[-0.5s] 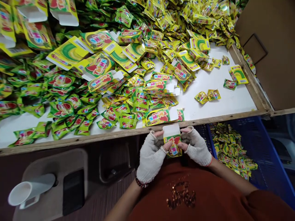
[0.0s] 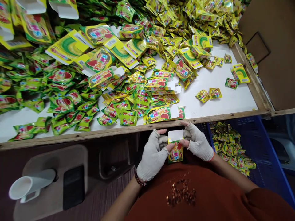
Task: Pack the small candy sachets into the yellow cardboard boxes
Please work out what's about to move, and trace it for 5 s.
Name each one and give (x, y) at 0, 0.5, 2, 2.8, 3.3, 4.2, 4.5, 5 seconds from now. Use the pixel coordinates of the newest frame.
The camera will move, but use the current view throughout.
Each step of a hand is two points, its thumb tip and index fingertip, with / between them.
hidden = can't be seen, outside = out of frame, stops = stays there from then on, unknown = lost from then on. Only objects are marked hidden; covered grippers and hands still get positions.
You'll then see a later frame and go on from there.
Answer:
yellow candy box: (159, 114) (159, 114) (169, 122) (178, 149) (180, 152) (180, 153) (276, 168) hidden
yellow candy box: (180, 112) (180, 112) (180, 112) (180, 112) (180, 112) (180, 112) (176, 112) (174, 108)
left hand: (174, 144)/(168, 134) (175, 148)/(174, 133) (165, 125)/(161, 115) (174, 145)/(171, 139) (176, 147)/(175, 139) (176, 141)/(178, 142) (175, 115)/(173, 113) (173, 114)/(169, 108)
right hand: (180, 141)/(178, 132) (180, 142)/(177, 143) (181, 137)/(186, 124) (179, 140)/(178, 136) (179, 141)/(178, 144) (183, 145)/(182, 145) (246, 129)/(226, 134) (193, 131)/(193, 128)

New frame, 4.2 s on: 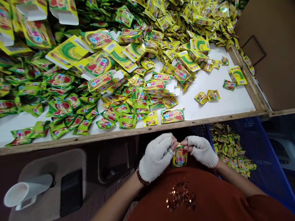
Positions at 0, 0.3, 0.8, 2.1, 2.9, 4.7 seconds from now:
yellow candy box: (180, 155) (274, 169) hidden hidden hidden hidden
yellow candy box: (172, 115) (175, 114) (173, 111) (175, 151) (175, 156) hidden
yellow candy box: (161, 94) (161, 94) (161, 94) (161, 94) (161, 94) (163, 109)
left hand: (175, 143)/(178, 145) (174, 118)/(173, 116) (172, 116)/(169, 111) (174, 148)/(167, 135) (171, 144)/(171, 151) (166, 116)/(170, 111)
right hand: (183, 147)/(181, 147) (245, 130)/(225, 136) (192, 133)/(192, 130) (176, 146)/(174, 139) (176, 147)/(174, 148) unknown

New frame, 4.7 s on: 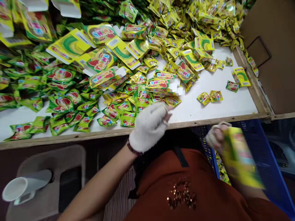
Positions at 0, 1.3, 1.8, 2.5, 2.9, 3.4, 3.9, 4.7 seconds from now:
yellow candy box: (165, 108) (174, 135) (179, 152) (179, 156) (179, 157) (265, 165) hidden hidden
yellow candy box: (159, 83) (159, 83) (159, 83) (159, 83) (159, 83) (169, 87) (177, 91) (182, 133)
left hand: (169, 115)/(173, 111) (171, 143)/(166, 130) (175, 151)/(175, 148) (175, 152)/(175, 142) (177, 148)/(180, 147) (164, 96)/(166, 92) (172, 100)/(172, 88) (176, 140)/(172, 126)

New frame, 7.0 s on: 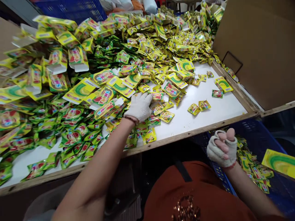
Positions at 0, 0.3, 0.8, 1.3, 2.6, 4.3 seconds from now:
yellow candy box: (158, 96) (157, 97) (172, 117) (174, 145) (179, 169) hidden
left hand: (152, 107)/(154, 98) (154, 104)/(153, 93) (173, 124)/(167, 113) (173, 146)/(166, 136) (177, 165)/(177, 161) (187, 135)/(187, 132)
right hand: (231, 128)/(212, 142) (207, 131)/(193, 141) (178, 133)/(181, 114) (179, 144)/(178, 133) (182, 163)/(178, 162) (212, 151)/(196, 150)

